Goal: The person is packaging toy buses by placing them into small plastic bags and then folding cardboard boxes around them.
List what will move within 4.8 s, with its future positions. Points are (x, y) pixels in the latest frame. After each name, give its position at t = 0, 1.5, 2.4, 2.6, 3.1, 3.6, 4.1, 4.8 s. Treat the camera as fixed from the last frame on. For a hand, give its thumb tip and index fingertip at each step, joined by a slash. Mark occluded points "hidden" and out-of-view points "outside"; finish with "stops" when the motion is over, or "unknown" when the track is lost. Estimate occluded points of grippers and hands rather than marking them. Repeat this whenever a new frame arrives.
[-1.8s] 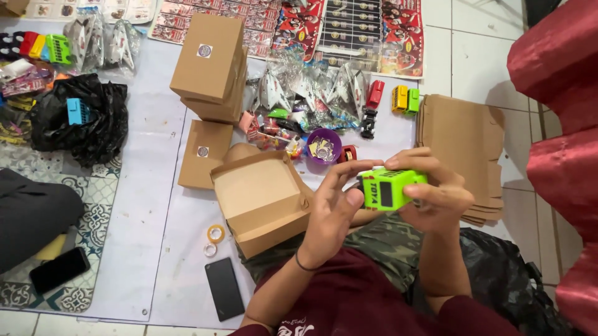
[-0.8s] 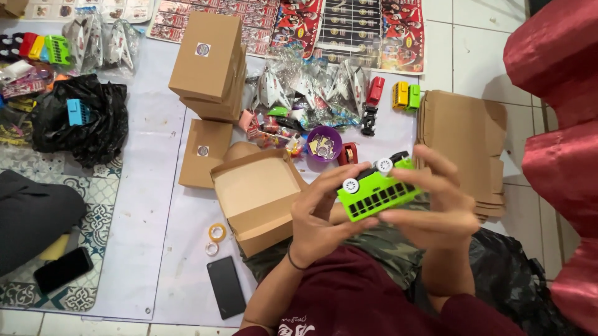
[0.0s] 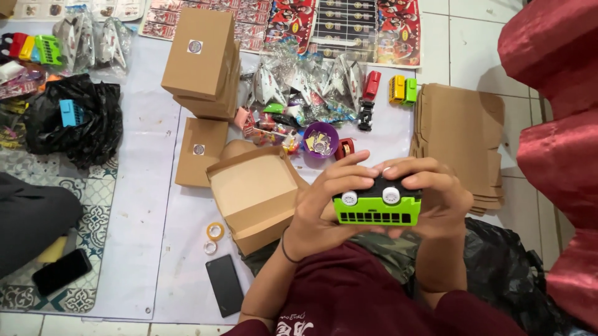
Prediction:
green toy bus: (377, 203) (362, 198) (448, 225) (445, 268) (445, 276) (429, 216) (338, 203) (357, 196)
small black plastic bag: hidden hidden hidden hidden hidden (511, 169) (357, 154) (311, 152)
left hand: (387, 228)/(371, 181) (370, 206)/(357, 167) (456, 242)/(451, 214) (451, 278)/(455, 264) (453, 292)/(457, 272) (436, 238)/(452, 210) (347, 222)/(352, 183) (318, 200)/(315, 158)
right hand: (384, 236)/(403, 182) (356, 197)/(364, 173) (466, 253)/(487, 225) (492, 288)/(500, 285) (461, 265)/(467, 269) (506, 202)/(513, 199) (354, 193)/(349, 185) (343, 226)/(351, 198)

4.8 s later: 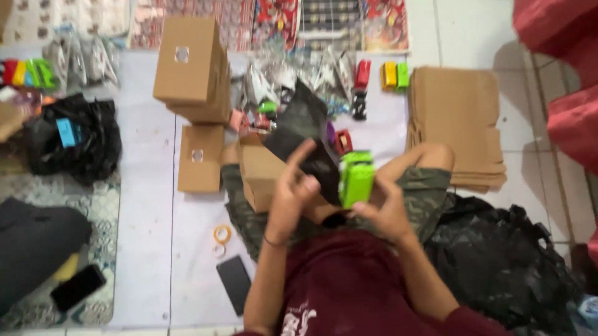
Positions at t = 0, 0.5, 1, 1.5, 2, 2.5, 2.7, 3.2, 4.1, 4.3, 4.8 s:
green toy bus: (356, 179) (380, 204) (351, 201) (356, 215) (375, 190) (403, 189) (431, 227) (376, 188) (424, 193) (421, 212) hidden
small black plastic bag: (304, 138) (280, 161) (300, 161) (315, 164) (317, 138) (321, 132) (346, 136) (339, 140) (361, 127) (368, 136) (395, 180)
left hand: (315, 184)/(309, 144) (258, 160)/(246, 127) (271, 157)/(269, 132) (293, 163)/(277, 131) (291, 196)/(284, 150) (297, 177)/(295, 140) (302, 177)/(296, 142) (310, 170)/(306, 136) (320, 166)/(290, 139) (327, 169)/(285, 144) (327, 180)/(266, 148)
right hand: (344, 209)/(351, 182) (378, 204)/(356, 188) (334, 219)/(334, 187) (361, 205)/(335, 182) (352, 189)/(391, 152) (417, 197)/(398, 154) (441, 215)/(430, 215) (365, 201)/(373, 168) (413, 180)/(396, 157) (410, 178)/(395, 155) (396, 185)/(387, 167)

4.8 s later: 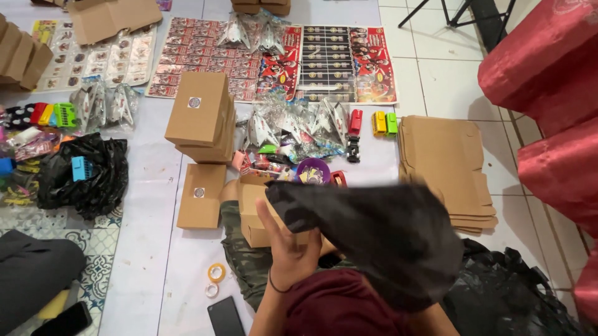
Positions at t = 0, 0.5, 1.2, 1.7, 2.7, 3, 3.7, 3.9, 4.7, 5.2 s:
small black plastic bag: (383, 233) (365, 191) (372, 206) (372, 207) (349, 215) (351, 209) (306, 198) (286, 212) (322, 223) (320, 220)
left hand: (317, 233)/(260, 203) (320, 219)/(312, 186) (365, 251)/(342, 183) (360, 248)/(326, 185) (315, 199)/(309, 189) (325, 212)/(308, 183) (298, 200)/(281, 185) (290, 205)/(284, 201) (321, 244)/(303, 204) (319, 241)/(306, 201)
right hand: (387, 237)/(377, 219) (403, 245)/(395, 228) (407, 259)/(401, 242) (397, 261)/(394, 246) (389, 254)/(391, 243) (354, 243)/(356, 230) (342, 251)/(345, 240) (346, 326)/(324, 300) (348, 184)/(341, 169) (331, 200)/(330, 178)

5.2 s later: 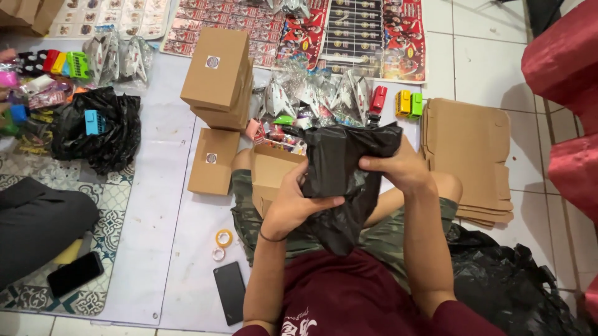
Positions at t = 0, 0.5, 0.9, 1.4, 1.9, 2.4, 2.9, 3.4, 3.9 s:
small black plastic bag: (343, 182) (345, 193) (345, 203) (339, 185) (339, 183) (345, 193) (364, 172) (340, 178) (342, 177)
left hand: (341, 202)/(331, 162) (348, 216)/(342, 160) (346, 230)/(349, 174) (343, 201)/(333, 170) (344, 200)/(338, 175) (349, 219)/(354, 188) (326, 188)/(328, 164) (342, 179)/(322, 141) (329, 182)/(321, 146)
right hand: (355, 164)/(357, 141) (361, 183)/(347, 162) (365, 200)/(344, 169) (351, 160)/(355, 159) (359, 155)/(353, 148) (364, 165)/(367, 158) (378, 142)/(381, 134) (342, 161)/(345, 154) (345, 149)/(344, 148)

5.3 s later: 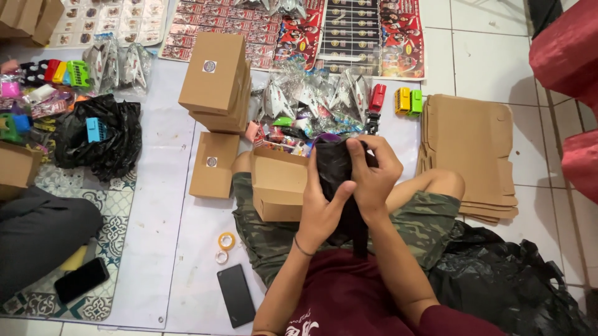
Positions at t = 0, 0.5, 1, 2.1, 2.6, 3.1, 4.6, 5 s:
small black plastic bag: (337, 179) (331, 189) (329, 189) (335, 196) (333, 207) (329, 208) (290, 175) (292, 177)
left hand: (355, 182)/(316, 148) (351, 197)/(332, 163) (346, 190)/(324, 153) (341, 191)/(317, 149) (341, 199)/(313, 144) (333, 197)/(317, 152) (302, 169)/(274, 145) (304, 170)/(285, 154)
right hand: (350, 135)/(352, 145) (334, 156)/(344, 161) (335, 149)/(335, 155) (335, 153)/(337, 150) (339, 157)/(317, 158) (330, 146)/(326, 162) (322, 174)/(326, 174) (311, 185)/(315, 152)

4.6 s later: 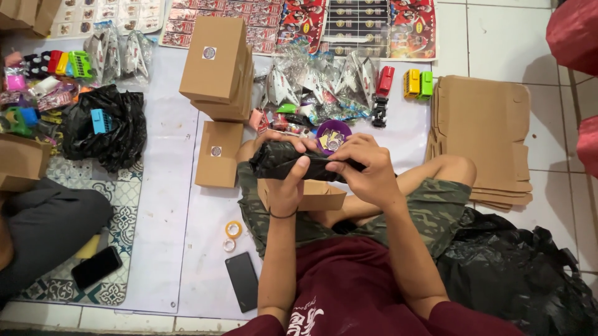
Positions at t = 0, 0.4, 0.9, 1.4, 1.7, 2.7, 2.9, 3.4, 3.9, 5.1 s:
small black plastic bag: (294, 162) (296, 165) (303, 166) (304, 166) (307, 168) (328, 175) (315, 157) (321, 154) (326, 150) (323, 166)
left hand: (306, 156)/(277, 133) (308, 158)/(288, 141) (308, 158)/(292, 143) (309, 153)/(293, 140) (318, 156)/(302, 145) (338, 198)/(336, 156) (323, 181)/(320, 146) (345, 183)/(334, 159) (345, 174)/(322, 147) (345, 201)/(342, 165)
right hand: (328, 161)/(331, 161) (315, 172)/(319, 138) (320, 164)/(331, 171) (319, 168)/(317, 167) (320, 169)/(325, 179) (347, 157)/(331, 145) (365, 152)/(350, 124) (339, 156)/(340, 135) (330, 158)/(356, 126) (343, 176)/(341, 180)

